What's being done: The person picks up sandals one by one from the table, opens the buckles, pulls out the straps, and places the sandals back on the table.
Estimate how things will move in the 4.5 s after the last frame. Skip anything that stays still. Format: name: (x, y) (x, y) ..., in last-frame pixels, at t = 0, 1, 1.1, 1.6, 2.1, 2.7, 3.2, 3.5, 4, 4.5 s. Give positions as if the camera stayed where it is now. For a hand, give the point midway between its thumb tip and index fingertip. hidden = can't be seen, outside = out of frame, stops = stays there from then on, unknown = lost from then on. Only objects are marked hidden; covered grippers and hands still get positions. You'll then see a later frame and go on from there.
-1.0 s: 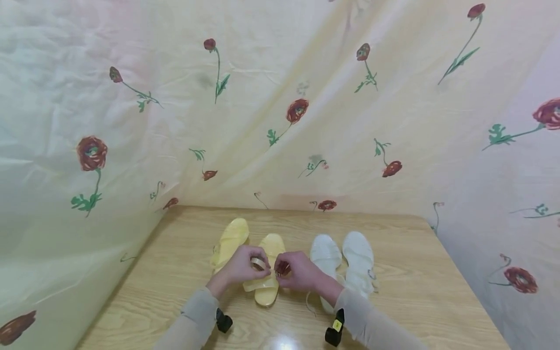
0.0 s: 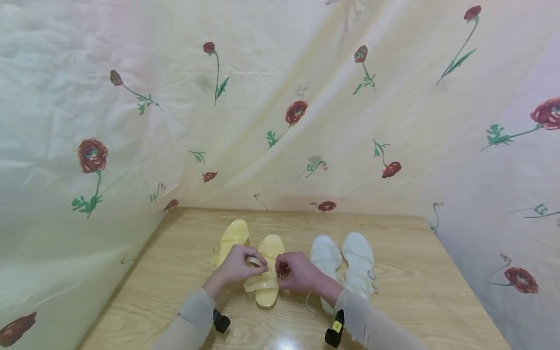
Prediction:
yellow sandal: (269, 271) (269, 270) (268, 269) (262, 252) stops
white sandal: (327, 269) (327, 269) (327, 269) (327, 269) (327, 269) (326, 276) (327, 276) (321, 274) (304, 277) (305, 278)
left hand: (277, 268) (277, 291) (277, 290) (271, 274) (275, 276) (329, 280) (334, 281) (325, 274) (311, 278) (304, 287)
right hand: (287, 277) (283, 239) (282, 239) (275, 228) (294, 227) (333, 270) (337, 277) (330, 268) (316, 274) (312, 276)

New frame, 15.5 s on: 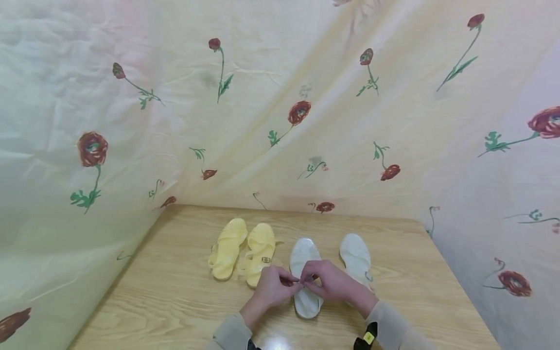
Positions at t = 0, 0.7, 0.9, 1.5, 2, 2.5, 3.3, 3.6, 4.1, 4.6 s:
left hand: (309, 284) (310, 284) (310, 284) (309, 285) (309, 285) (309, 286) (310, 284) (310, 283) (303, 262) (308, 280)
right hand: (311, 284) (313, 282) (311, 283) (315, 281) (313, 283) (317, 278) (317, 269) (316, 265) stops

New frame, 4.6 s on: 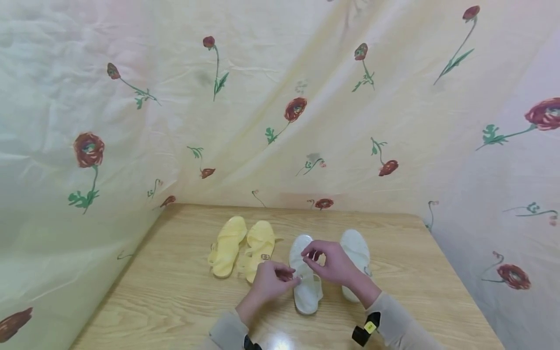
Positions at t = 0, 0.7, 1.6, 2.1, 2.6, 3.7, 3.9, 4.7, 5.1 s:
left hand: (307, 276) (305, 276) (277, 256) (295, 272) (311, 275) stops
right hand: (313, 259) (314, 256) (328, 265) (331, 272) (319, 273) (311, 274) stops

